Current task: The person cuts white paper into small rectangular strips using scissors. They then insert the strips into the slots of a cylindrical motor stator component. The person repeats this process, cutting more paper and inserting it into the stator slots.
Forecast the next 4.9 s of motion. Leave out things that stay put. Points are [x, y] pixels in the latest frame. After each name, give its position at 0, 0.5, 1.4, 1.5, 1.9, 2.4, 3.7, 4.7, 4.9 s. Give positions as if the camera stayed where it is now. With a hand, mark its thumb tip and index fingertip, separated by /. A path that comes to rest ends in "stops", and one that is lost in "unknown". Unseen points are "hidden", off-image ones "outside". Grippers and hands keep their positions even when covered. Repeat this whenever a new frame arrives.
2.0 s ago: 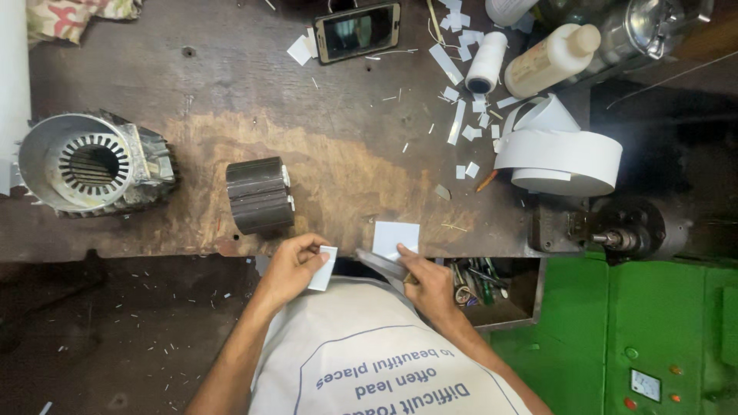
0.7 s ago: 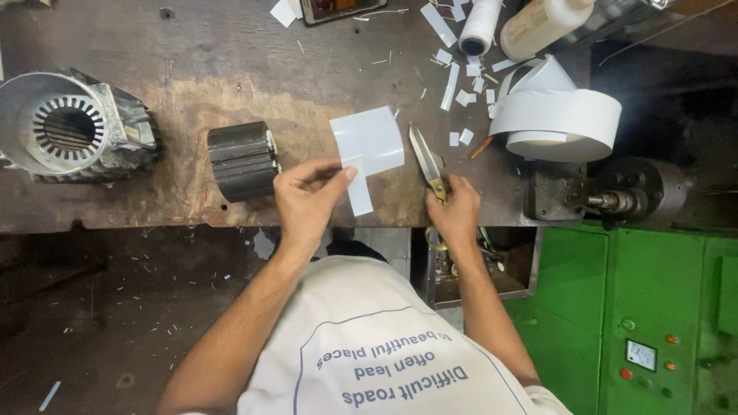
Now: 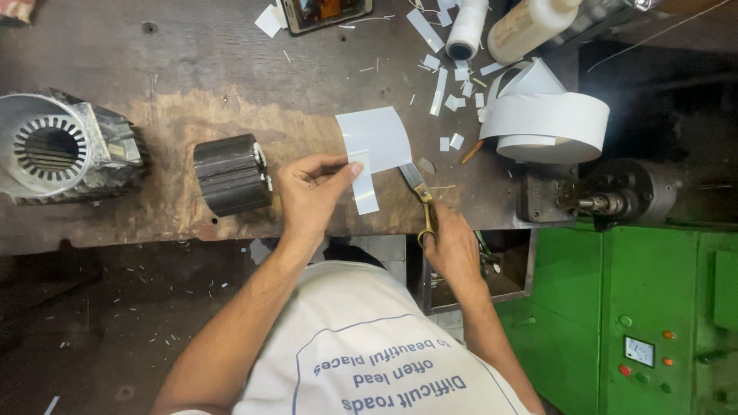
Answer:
brass-handled scissors: [423, 196] [420, 229] [399, 202] [398, 202] [396, 201] [388, 200] [382, 182] [372, 170] [372, 170]
creased white paper strip: [363, 184] [365, 167] [382, 181] [382, 181] [381, 178] [376, 158] [369, 158] [358, 180] [365, 179]
white paper sheet: [375, 137] [376, 122] [395, 133] [394, 133] [393, 134] [394, 134] [400, 138] [415, 118] [404, 108]
left hand: [357, 167]/[352, 154] [358, 152]/[354, 142] [375, 165]/[370, 156] [375, 165]/[370, 156] [373, 161]/[370, 153] [369, 142]/[362, 130] [364, 145]/[360, 137] [357, 161]/[351, 160] [361, 163]/[353, 163]
right hand: [429, 233]/[434, 207] [443, 263]/[424, 273] [392, 255]/[386, 251] [384, 257]/[387, 253] [379, 254]/[390, 255] [380, 252]/[389, 254] [375, 232]/[387, 241] [401, 133]/[443, 97] [398, 130]/[433, 86]

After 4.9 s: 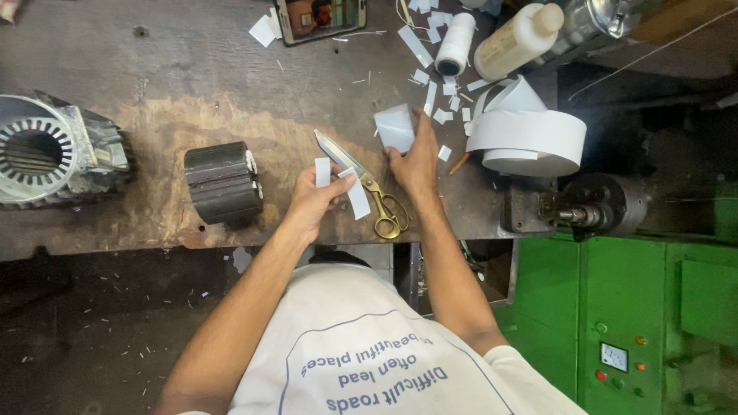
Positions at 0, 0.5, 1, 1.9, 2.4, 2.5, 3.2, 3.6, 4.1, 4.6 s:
brass-handled scissors: [367, 180] [367, 180] [373, 190] [385, 222] [382, 217] [381, 217] [380, 209] stops
creased white paper strip: [356, 195] [356, 196] [355, 194] [364, 181] [369, 188] [369, 188] [368, 166] [368, 164] [368, 166] [362, 152]
white paper sheet: [394, 128] [366, 156] [356, 146] [364, 127] [370, 134] [370, 134] [374, 135] [380, 137] stops
white paper strip: [323, 173] [322, 172] [309, 165] [313, 156] [320, 164] [320, 165] [318, 144] [323, 146] [323, 150] [313, 137]
left hand: [353, 180]/[345, 179] [352, 179]/[350, 170] [350, 175]/[343, 165] [358, 160]/[354, 150] [361, 166]/[357, 158] [362, 166]/[358, 157] [357, 143]/[349, 127] [358, 140]/[355, 127] [356, 144]/[352, 134] [355, 131]/[348, 120]
right hand: [388, 149]/[422, 109] [375, 174]/[385, 138] [392, 221]/[393, 195] [401, 266]/[385, 264] [384, 255]/[377, 251] [377, 255]/[376, 251] [371, 253]/[379, 253] [372, 252]/[379, 251] [367, 250]/[378, 256] [369, 250]/[381, 257]

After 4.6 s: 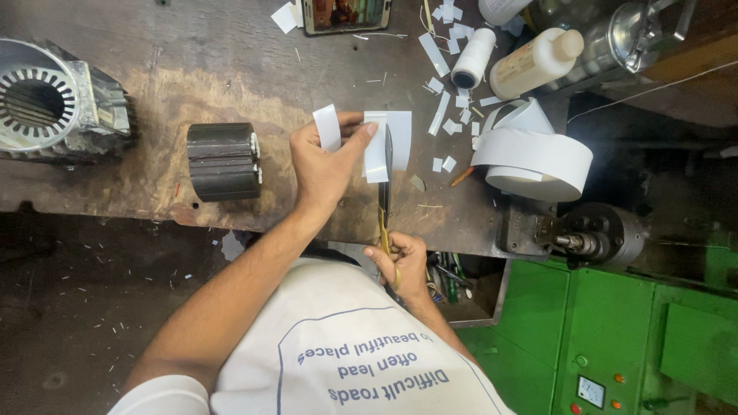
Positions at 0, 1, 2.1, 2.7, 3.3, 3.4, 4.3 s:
brass-handled scissors: [383, 207] [369, 201] [352, 149] stops
creased white paper strip: [375, 150] [360, 165] [346, 194] [359, 201] [360, 197] [367, 195] [362, 190]
white paper sheet: [394, 138] [461, 152] [461, 152] [461, 152] [450, 144] [420, 148] [367, 151]
white paper strip: [327, 128] [321, 151] [333, 169] [333, 179] [330, 173] [331, 168] [307, 152]
white paper strip: hidden hidden [341, 173] [334, 184] [334, 178] [339, 175] [319, 160]
left hand: [370, 128]/[364, 116] [353, 150]/[349, 143] [351, 170]/[362, 174] [356, 188]/[355, 191] [360, 187]/[358, 183] [365, 184]/[364, 180] [360, 175]/[354, 158]
right hand: [367, 249]/[379, 259] [355, 235]/[365, 246] [349, 193]/[354, 177] [371, 197]/[379, 180] [454, 165]/[460, 161] [429, 171]/[432, 168] [378, 190]/[382, 186]

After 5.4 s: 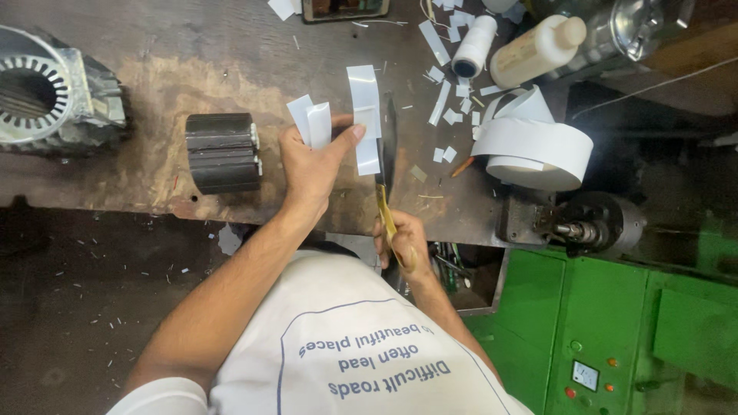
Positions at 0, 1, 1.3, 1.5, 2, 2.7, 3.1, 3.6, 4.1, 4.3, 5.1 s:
brass-handled scissors: [382, 191] [378, 190] [377, 189] [378, 189] [380, 191] [378, 191] [380, 190] [379, 191] [409, 167] [400, 165] [400, 165]
creased white paper strip: [367, 145] [368, 147] [365, 130] [366, 128] [372, 145] [369, 137] [369, 137] [367, 139] [362, 178] [364, 196] [353, 152]
white paper sheet: [363, 95] [361, 100] [365, 105] [366, 104] [372, 119] [368, 124] [369, 124] [368, 128] [358, 183] [360, 208] [325, 209]
white paper strip: [301, 116] [302, 117] [299, 101] [300, 106] [309, 129] [298, 116] [303, 118] [308, 120] [312, 152] [320, 169] [285, 198]
white paper strip: [321, 124] [320, 127] [319, 113] [320, 115] [328, 135] [321, 122] [325, 124] [327, 125] [328, 159] [333, 178] [290, 203]
left hand: [359, 129]/[354, 119] [360, 133]/[354, 113] [357, 116]/[350, 100] [359, 115]/[354, 100] [366, 134]/[360, 118] [361, 123]/[354, 106] [361, 124]/[358, 110] [362, 127]/[357, 115] [357, 169]/[351, 155] [360, 187]/[357, 179] [323, 203]/[319, 204]
right hand: [402, 228]/[377, 233] [366, 232]/[377, 234] [366, 235]/[376, 238] [368, 235]/[376, 238] [367, 233]/[377, 235] [364, 231]/[375, 238] [365, 230]/[376, 236] [366, 226]/[377, 237] [405, 206]/[417, 190] [372, 197]/[374, 183] [355, 155]/[360, 133]

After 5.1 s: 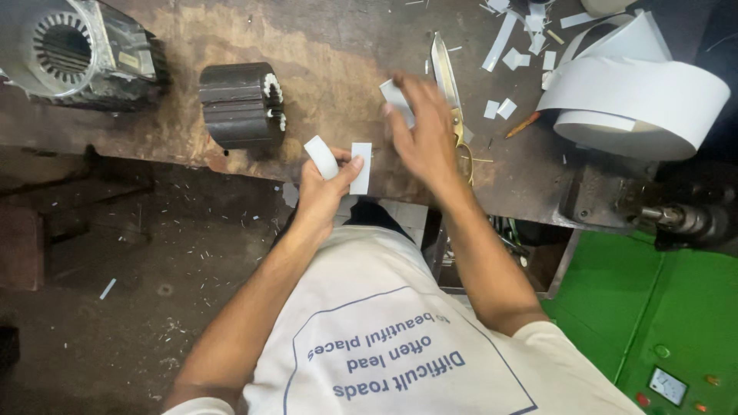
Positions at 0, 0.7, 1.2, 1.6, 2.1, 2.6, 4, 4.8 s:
white paper sheet: [361, 168] [305, 187] [299, 187] [309, 172] [330, 130] [329, 127] hidden hidden
white paper strip: [319, 156] [238, 173] [229, 169] [229, 165] [162, 133] [185, 134] [194, 155] [195, 156]
white paper strip: [325, 161] [250, 169] [235, 169] [234, 166] [169, 146] [186, 145] [194, 151] [195, 151]
left hand: [359, 162]/[355, 163] [288, 180]/[290, 178] [271, 181]/[272, 176] [277, 163]/[279, 157] [186, 139]/[206, 140] [197, 135]/[223, 144] [191, 149]/[202, 135] [197, 147]/[199, 145]
right hand: [392, 107]/[397, 79] [293, 198]/[296, 180] [282, 193]/[283, 181] [291, 177]/[299, 172] [313, 138]/[316, 134] [315, 132]/[314, 132] [323, 115]/[337, 98] [322, 145]/[320, 123]

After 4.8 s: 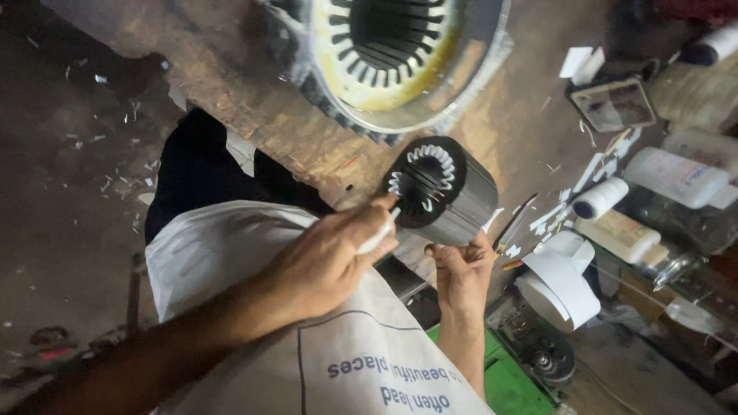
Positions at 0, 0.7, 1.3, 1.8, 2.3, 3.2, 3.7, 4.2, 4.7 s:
white paper strip: [378, 234] [439, 266] [432, 239] [413, 216] [441, 250] [387, 163] [362, 153] [342, 161] [374, 189]
white paper strip: [383, 229] [454, 261] [460, 258] [449, 272] [469, 270] [434, 203] [430, 198] [432, 199] hidden
left hand: [401, 239]/[391, 226] [449, 294]/[449, 286] [446, 261]/[446, 258] [426, 246]/[421, 239] [457, 259]/[461, 258] [412, 173]/[387, 131] [382, 153]/[370, 135] [369, 165]/[361, 147] [405, 216]/[398, 157]
right hand: [442, 244]/[453, 223] [450, 270]/[455, 262] [466, 259]/[473, 242] [448, 293]/[476, 271] [457, 272]/[465, 266] [424, 206]/[426, 204] [421, 194]/[423, 197] [437, 209]/[442, 204] [443, 217]/[445, 208]

